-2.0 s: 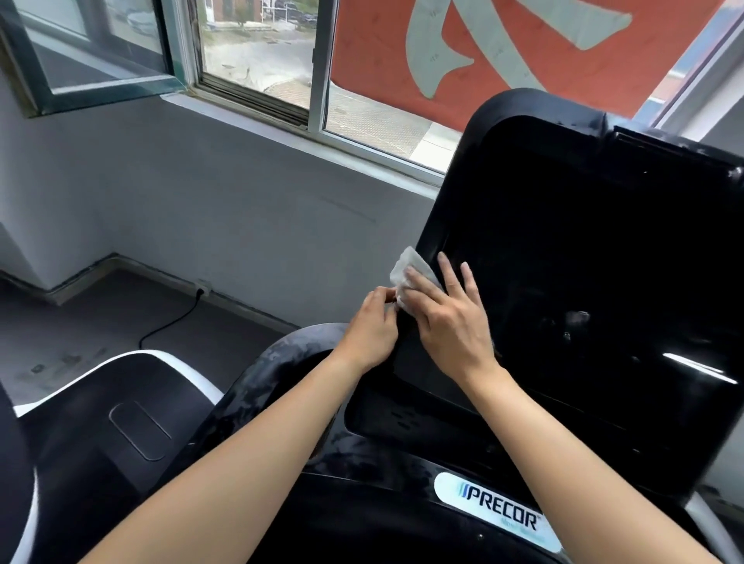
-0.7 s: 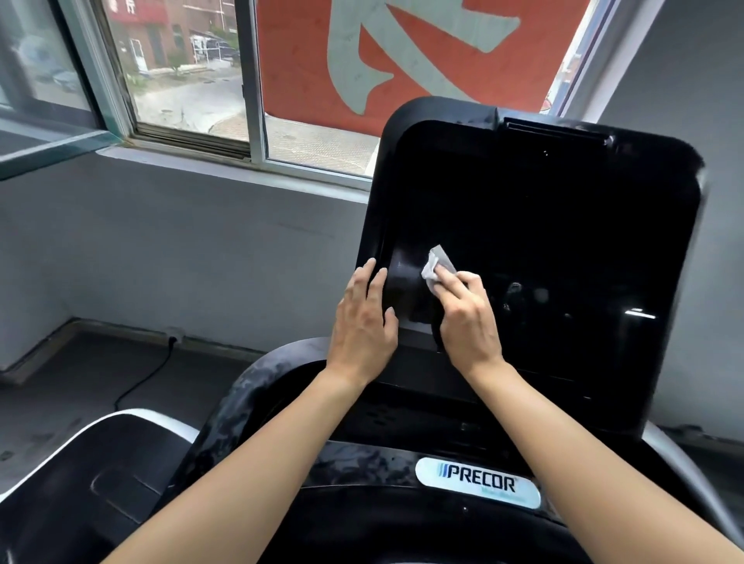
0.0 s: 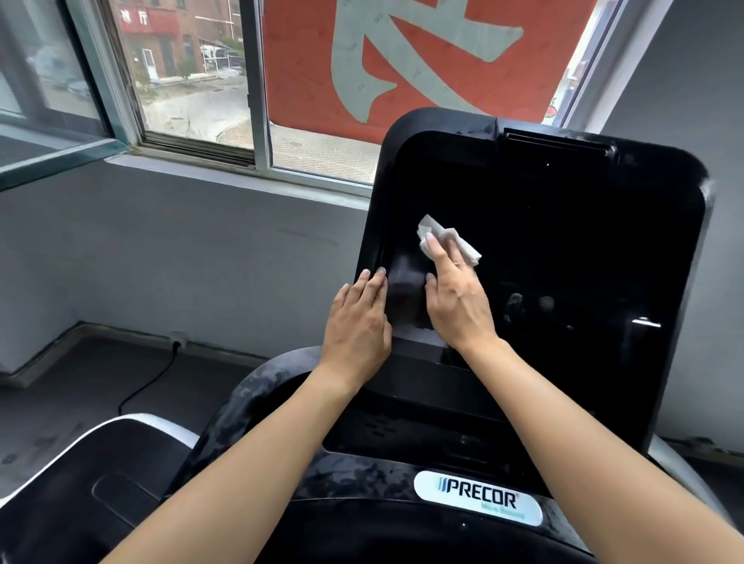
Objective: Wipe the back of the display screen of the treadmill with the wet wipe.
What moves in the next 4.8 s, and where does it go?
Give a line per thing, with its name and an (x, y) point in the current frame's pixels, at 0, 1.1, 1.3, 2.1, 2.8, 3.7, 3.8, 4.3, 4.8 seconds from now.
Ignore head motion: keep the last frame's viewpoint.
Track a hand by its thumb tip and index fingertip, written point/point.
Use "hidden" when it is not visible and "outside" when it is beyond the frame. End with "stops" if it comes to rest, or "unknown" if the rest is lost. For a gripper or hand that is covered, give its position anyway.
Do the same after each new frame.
white wet wipe: (446, 241) (483, 237) (436, 258) (465, 233) (419, 307) (415, 303) (400, 310) (400, 278) (439, 314)
left hand: (380, 318)/(379, 276) (391, 315)/(389, 275) (397, 307)/(396, 266) (408, 299)/(405, 259) (383, 332)/(378, 287) (372, 359)/(363, 314) (370, 356)/(364, 309) (366, 359)/(362, 310) (368, 386)/(359, 337)
right hand: (437, 274)/(434, 233) (459, 268)/(467, 239) (425, 293)/(424, 263) (448, 269)/(448, 237) (413, 348)/(403, 313) (402, 341)/(396, 310) (393, 350)/(383, 326) (387, 314)/(378, 284) (445, 352)/(425, 320)

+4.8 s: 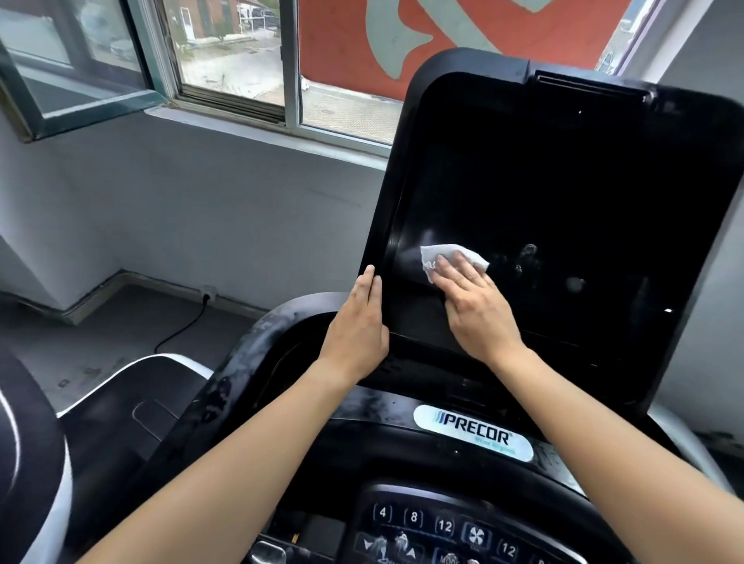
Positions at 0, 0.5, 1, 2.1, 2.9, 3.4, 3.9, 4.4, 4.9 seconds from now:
white wet wipe: (451, 259) (459, 275) (431, 306) (423, 315) (521, 295) (520, 256) (514, 231) (501, 224) (511, 204)
left hand: (377, 322)/(372, 276) (386, 345)/(379, 299) (388, 355)/(376, 305) (384, 355)/(376, 305) (416, 352)/(424, 303) (427, 323)/(433, 280) (441, 304)/(429, 254) (448, 303)/(431, 248) (457, 282)/(439, 232)
right hand: (453, 296)/(436, 264) (448, 310)/(440, 282) (428, 347)/(413, 312) (416, 357)/(405, 330) (494, 325)/(502, 292) (490, 286)/(499, 255) (488, 261)/(496, 229) (473, 260)/(483, 226) (482, 238)/(489, 207)

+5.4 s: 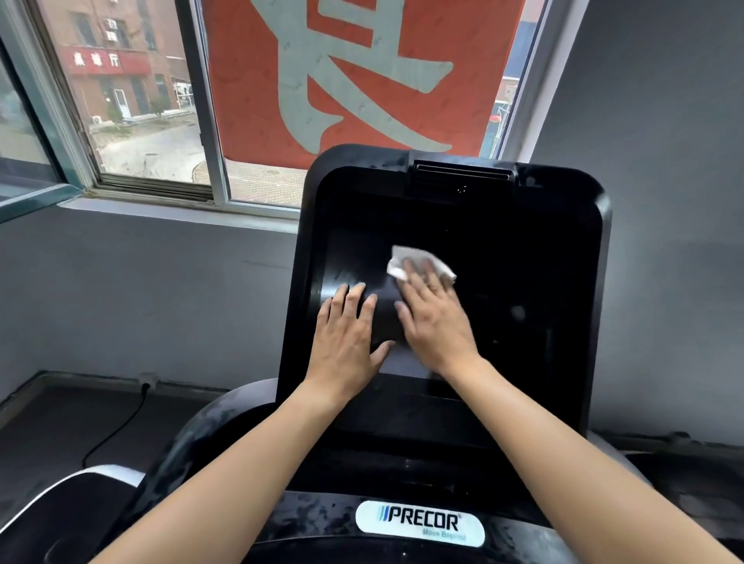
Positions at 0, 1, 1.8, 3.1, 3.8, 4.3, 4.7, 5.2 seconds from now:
white wet wipe: (420, 265) (423, 255) (457, 242) (483, 295) (402, 313) (381, 316) (415, 329) (433, 368)
left hand: (391, 341)/(368, 294) (406, 324)/(389, 279) (417, 331)/(409, 292) (433, 404)/(411, 359) (408, 416)/(376, 367) (403, 417)/(374, 369) (408, 420)/(382, 374) (425, 445)/(404, 400)
right hand: (402, 300)/(405, 268) (409, 294)/(406, 262) (441, 275)/(437, 244) (469, 330)/(465, 297) (401, 353)/(388, 329) (378, 357)/(368, 331) (407, 372)/(398, 337) (434, 409)/(417, 379)

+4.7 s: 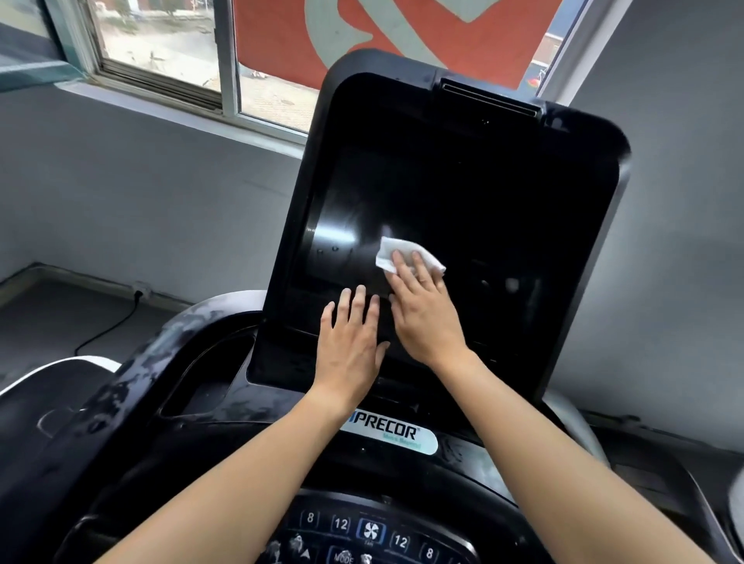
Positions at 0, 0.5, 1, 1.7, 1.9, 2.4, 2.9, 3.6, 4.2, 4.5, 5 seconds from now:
white wet wipe: (409, 256) (419, 295) (389, 288) (522, 278) (523, 288) (524, 287) (548, 224) (553, 238) (546, 271) (518, 323) (508, 340)
left hand: (387, 339)/(370, 294) (399, 363)/(386, 321) (390, 371)/(377, 329) (451, 374)/(452, 335) (449, 377)/(457, 333) (441, 376)/(453, 336) (454, 365)/(452, 326) (456, 362)/(455, 322) (454, 358)/(452, 320) (449, 365)/(446, 333) (438, 370)/(441, 340)
right hand: (394, 294)/(391, 261) (413, 331)/(402, 304) (382, 316)/(372, 302) (499, 311)/(500, 282) (492, 319)/(506, 288) (491, 319)/(504, 288) (521, 253)/(528, 221) (522, 266)/(532, 236) (519, 301)/(529, 268) (505, 362)/(507, 322) (498, 381)/(498, 342)

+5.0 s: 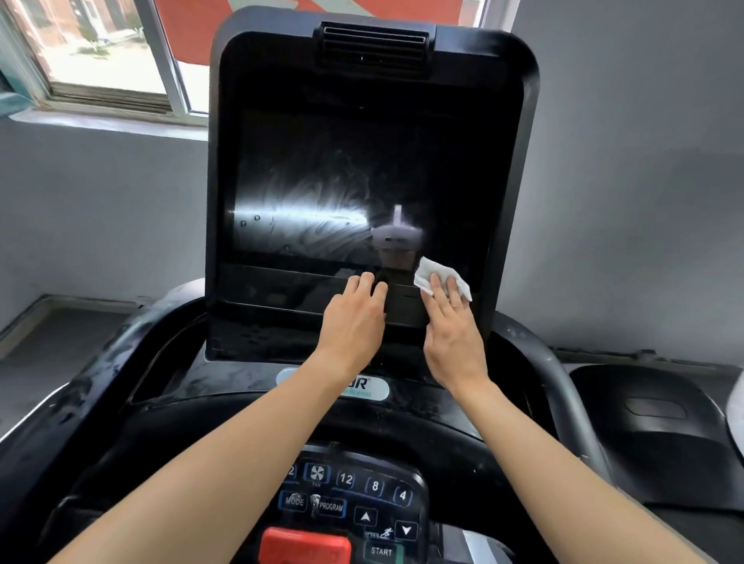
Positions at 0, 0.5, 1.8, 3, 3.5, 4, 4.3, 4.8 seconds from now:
white wet wipe: (442, 279) (456, 293) (413, 292) (342, 284) (347, 291) (340, 291) (349, 286) (335, 282)
left hand: (376, 319)/(376, 290) (379, 330)/(377, 291) (366, 344)/(373, 298) (286, 332)/(294, 289) (286, 333)/(294, 288) (272, 337)/(278, 293) (259, 334)/(263, 288) (259, 335)/(264, 287)
right hand: (439, 321)/(431, 283) (448, 335)/(446, 298) (403, 334)/(400, 296) (326, 323)/(331, 286) (327, 330)/(334, 291) (320, 333)/(321, 286) (326, 320)/(343, 281) (315, 310)/(322, 287)

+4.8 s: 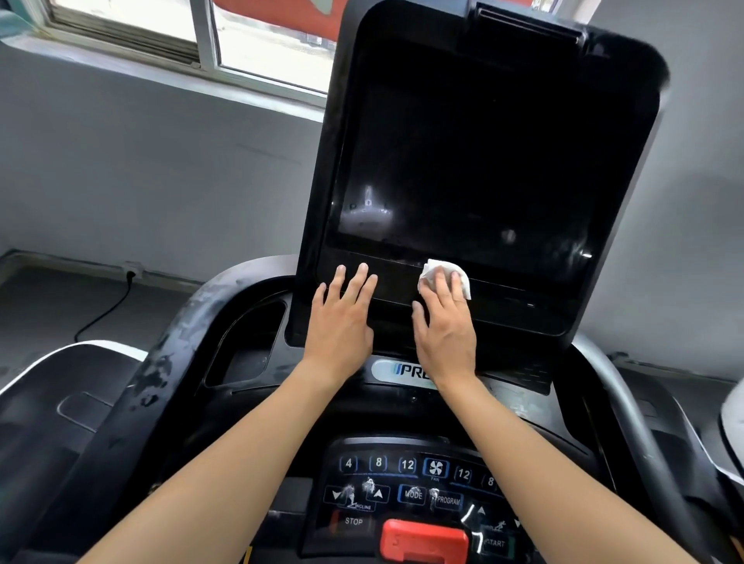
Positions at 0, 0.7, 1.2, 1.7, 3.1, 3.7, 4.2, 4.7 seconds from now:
white wet wipe: (444, 278) (406, 287) (432, 291) (500, 298) (505, 289) (455, 278) (450, 276) (485, 286)
left hand: (361, 325)/(369, 276) (366, 327)/(368, 276) (386, 343)/(396, 296) (426, 343)/(432, 298) (430, 341)/(434, 295) (414, 333)/(411, 289) (413, 335)/(410, 290) (433, 341)/(432, 296)
right hand: (421, 304)/(427, 282) (382, 325)/(388, 289) (411, 326)/(411, 294) (465, 327)/(478, 295) (475, 316)/(495, 287) (444, 312)/(449, 279) (439, 310)/(441, 276) (467, 320)/(479, 287)

